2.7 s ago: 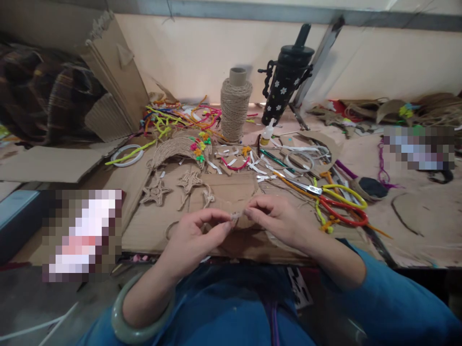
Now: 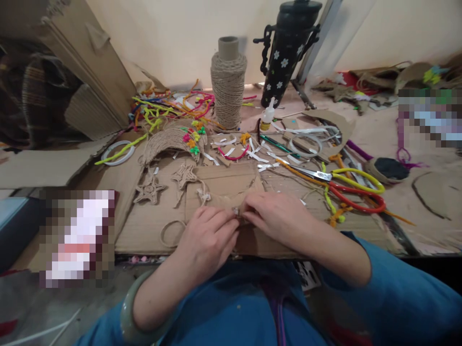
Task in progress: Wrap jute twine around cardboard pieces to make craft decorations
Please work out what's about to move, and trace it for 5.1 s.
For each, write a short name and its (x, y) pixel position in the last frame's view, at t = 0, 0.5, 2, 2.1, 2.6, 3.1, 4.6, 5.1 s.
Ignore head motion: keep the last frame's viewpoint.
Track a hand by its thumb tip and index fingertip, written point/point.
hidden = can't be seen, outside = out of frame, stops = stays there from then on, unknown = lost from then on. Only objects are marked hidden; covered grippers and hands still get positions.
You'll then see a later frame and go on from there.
jute-wrapped cardboard crescent with flowers: (235, 203) (239, 204) (239, 206) (238, 205) (237, 206) (237, 204) (227, 176) (248, 156)
left hand: (237, 229)/(240, 225) (238, 228)/(241, 225) (237, 231)/(241, 225) (236, 231)/(241, 225) (226, 229)/(230, 226) (233, 233)/(236, 231) (143, 194)/(139, 191) (147, 174)/(138, 161)
right hand: (247, 209)/(251, 213) (260, 205)/(256, 206) (259, 227)/(246, 221) (260, 227)/(247, 220) (261, 225)/(251, 219) (258, 222)/(250, 217) (284, 178)/(269, 173) (323, 159)/(303, 152)

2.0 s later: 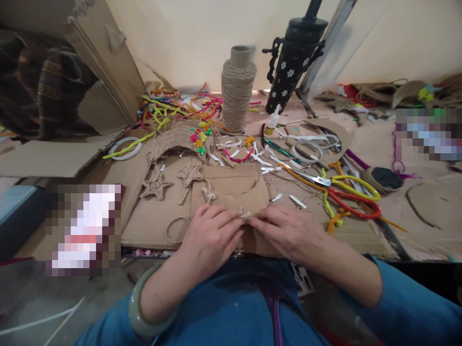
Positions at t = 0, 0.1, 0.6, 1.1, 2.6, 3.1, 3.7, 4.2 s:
jute-wrapped cardboard crescent with flowers: (243, 205) (243, 204) (242, 204) (242, 203) (237, 174) (262, 156) (174, 99) (180, 136)
left hand: (241, 229)/(245, 223) (240, 228)/(245, 223) (230, 226)/(234, 224) (237, 231)/(240, 229) (157, 187)/(155, 184) (165, 168)/(158, 155) (189, 214)/(194, 210) (193, 220)/(199, 217)
right hand: (261, 227)/(249, 220) (262, 227)/(250, 219) (263, 225)/(254, 218) (261, 221)/(253, 216) (288, 180)/(274, 174) (326, 164)/(307, 157) (233, 107)/(219, 108) (196, 136)/(197, 135)

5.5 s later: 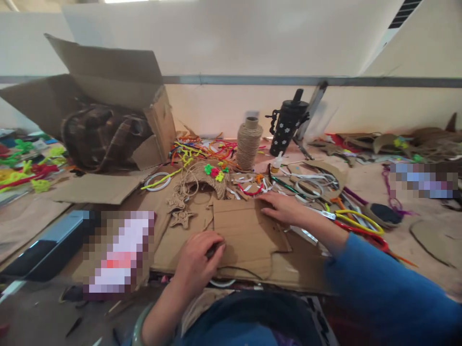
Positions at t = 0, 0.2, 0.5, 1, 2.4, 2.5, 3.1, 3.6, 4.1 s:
bunch of pink pipe cleaner and paper scraps: (250, 188) (250, 188) (250, 188) (246, 187) (273, 193) stops
short jute twine scrap: (206, 226) (206, 226) (206, 226) (206, 226) (206, 226) (206, 226) (206, 226) (228, 202) hidden
left hand: (221, 246)/(225, 244) (220, 246)/(223, 243) (225, 254)/(228, 249) (227, 255)/(230, 249) (227, 261)/(232, 255) (228, 261)/(232, 256) (231, 264)/(235, 260) (229, 261)/(234, 259) (234, 267)/(234, 253)
right hand: (264, 209)/(256, 200) (264, 211)/(256, 203) (282, 210)/(273, 203) (243, 191)/(241, 182) (235, 202)/(234, 203) (220, 207)/(225, 206) (214, 212)/(214, 212) (236, 209)/(232, 210) (351, 232)/(336, 228)

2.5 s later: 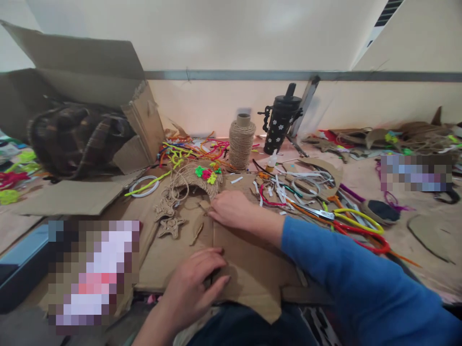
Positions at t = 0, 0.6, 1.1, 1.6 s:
short jute twine scrap: (197, 233) (197, 233) (220, 207) hidden
right hand: (212, 212)/(218, 210) (205, 218)/(206, 217) (229, 214)/(226, 214) (351, 233)/(335, 229)

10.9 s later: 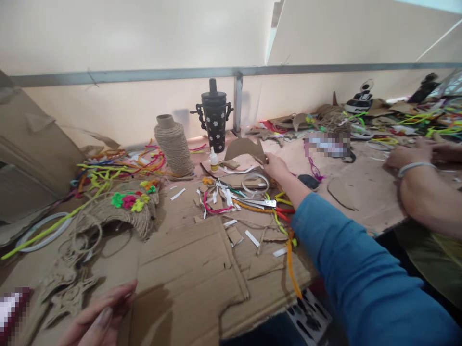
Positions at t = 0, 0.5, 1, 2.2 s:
large curved cardboard offcut: (245, 150) (344, 58) (368, 297) hidden
white tape ring: (255, 183) (255, 183) (255, 183) (219, 214)
right hand: (260, 156)/(262, 154) (325, 112)/(334, 107) (402, 275)/(383, 262) (225, 228)/(228, 231)

